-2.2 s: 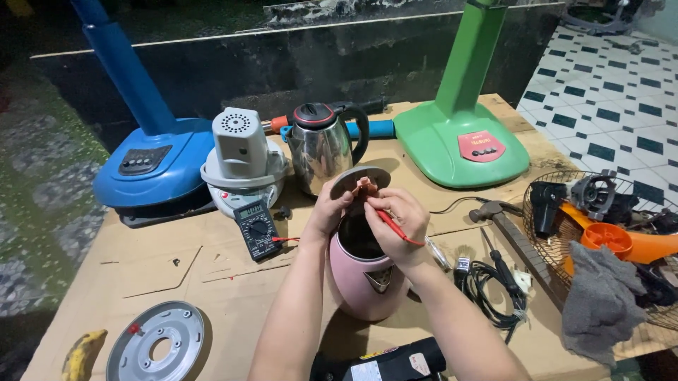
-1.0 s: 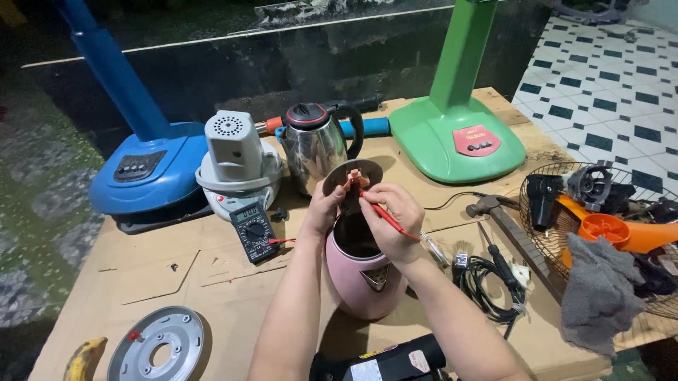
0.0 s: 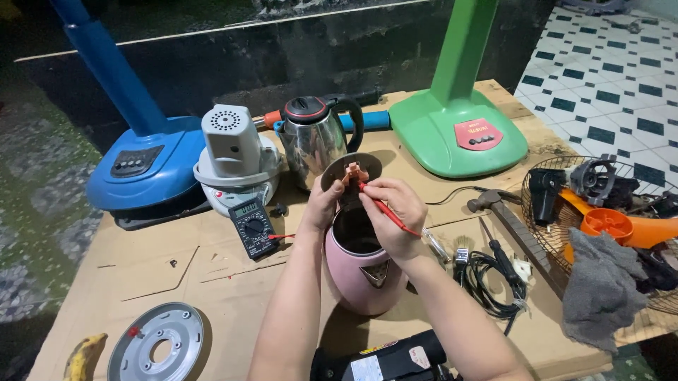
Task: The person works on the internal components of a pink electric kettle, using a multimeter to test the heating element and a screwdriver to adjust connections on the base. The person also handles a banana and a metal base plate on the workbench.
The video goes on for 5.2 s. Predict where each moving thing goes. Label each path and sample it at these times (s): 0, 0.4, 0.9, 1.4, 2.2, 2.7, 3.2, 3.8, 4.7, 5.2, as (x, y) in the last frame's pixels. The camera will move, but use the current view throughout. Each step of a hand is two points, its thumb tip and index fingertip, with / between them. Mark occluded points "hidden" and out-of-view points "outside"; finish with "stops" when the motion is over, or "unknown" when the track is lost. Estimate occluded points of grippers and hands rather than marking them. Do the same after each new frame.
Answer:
left hand: (351, 179)/(356, 182) (350, 179)/(358, 174) (350, 178)/(360, 168) (345, 180)/(358, 162) (342, 178)/(356, 160) (344, 179)/(356, 160) (347, 180)/(356, 164) (347, 179)/(359, 168) (350, 177)/(357, 176) (352, 179)/(357, 176)

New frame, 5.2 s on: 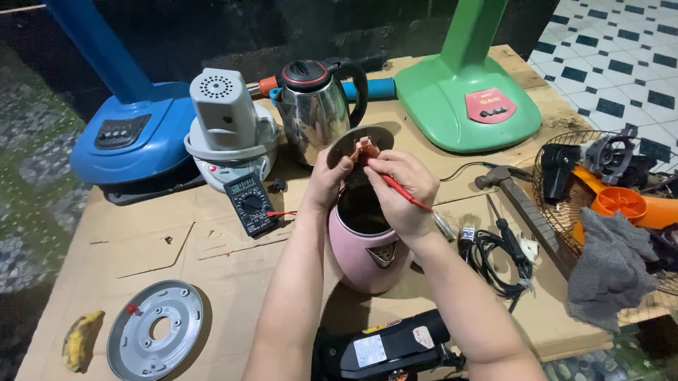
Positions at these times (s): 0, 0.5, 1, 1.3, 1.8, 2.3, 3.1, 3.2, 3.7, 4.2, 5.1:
pink electric kettle: (370, 241) (368, 241) (368, 242) (376, 241) (378, 251) (368, 254) (364, 259) (364, 257) (357, 263) (350, 281) (369, 239)
red multimeter probe: (396, 187) (400, 190) (392, 189) (457, 192) (461, 76) (474, 144) stops
round perforated metal strainer: hidden hidden hidden (432, 251) (432, 251) (432, 251) (432, 251) (432, 251) (424, 254) (429, 269) (441, 264)
left hand: (361, 156)/(365, 153) (361, 159)/(363, 154) (358, 155)/(360, 154) (357, 153)/(366, 148) (337, 200)/(326, 163) (320, 198)/(312, 165) (321, 198)/(308, 162) (321, 194)/(307, 161) (329, 201)/(312, 166) (323, 210)/(321, 181) (372, 149)/(377, 142)
right hand: (366, 165)/(369, 163) (365, 165)/(368, 165) (362, 165)/(363, 165) (447, 189)/(453, 191) (442, 71)/(445, 76) (465, 203)/(461, 189) outside outside/(462, 368) (427, 279)/(415, 233) (428, 291)/(424, 258) (385, 147)/(377, 107)

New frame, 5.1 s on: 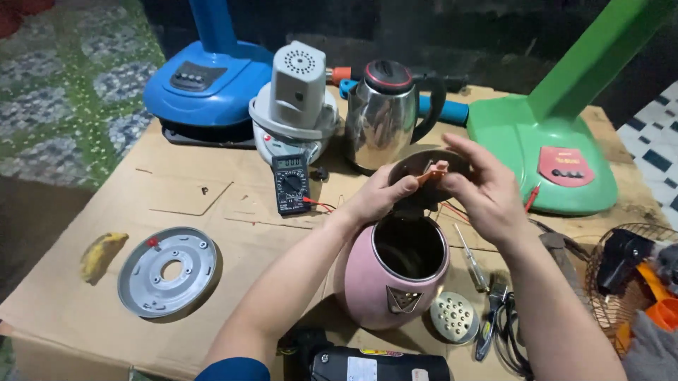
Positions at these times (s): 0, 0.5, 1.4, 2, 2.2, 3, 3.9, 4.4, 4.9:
pink electric kettle: (394, 267) (402, 262) (395, 265) (399, 265) (399, 269) (396, 270) (387, 250) (405, 246) (393, 236)
round perforated metal strainer: (453, 315) (453, 315) (453, 315) (453, 315) (453, 315) (453, 315) (441, 318) (482, 308) (483, 317)
left hand: (431, 178)/(436, 172) (433, 167)/(438, 166) (418, 181)/(427, 149) (413, 164)/(416, 145) (411, 167)/(414, 145) (403, 166)/(402, 148) (311, 171)/(304, 146) (328, 184)/(328, 165) (283, 191)/(279, 176)
right hand: (444, 180)/(449, 136) (441, 148)/(439, 139) (421, 150)/(421, 136) (410, 143)/(411, 131) (408, 145)/(409, 133) (426, 160)/(420, 132) (430, 345)/(434, 292) (463, 326)/(487, 279) (501, 329)/(497, 284)

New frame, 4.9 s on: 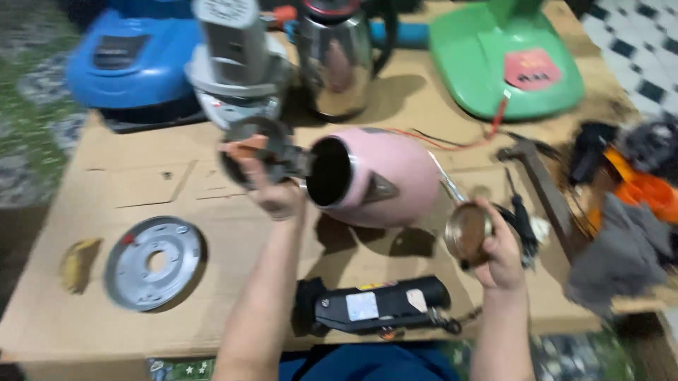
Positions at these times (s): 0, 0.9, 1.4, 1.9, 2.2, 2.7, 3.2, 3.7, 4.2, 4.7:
pink electric kettle: (369, 177) (374, 179) (368, 185) (365, 188) (356, 190) (357, 191) (353, 193) (355, 194) (358, 199) (361, 199)
round perforated metal strainer: (469, 233) (507, 189) (433, 199) (429, 201) (429, 201) (429, 201) (429, 201) (429, 201) (426, 197) (443, 195)
left hand: (244, 157)/(237, 143) (251, 150)/(259, 127) (249, 141)/(251, 119) (248, 140)/(263, 121) (235, 143)/(249, 122) (245, 154)/(254, 129) (230, 155)/(239, 138) (236, 158)/(238, 132) (238, 171)/(257, 140) (242, 159)/(255, 141)
right hand: (486, 240)/(479, 200) (491, 201)/(509, 171) (427, 215)/(421, 188) (436, 242)/(434, 233) (435, 241)/(435, 234) (441, 230)/(444, 228) (439, 236)/(444, 233) (437, 212)/(443, 210) (408, 213)/(412, 182) (438, 215)/(443, 179)

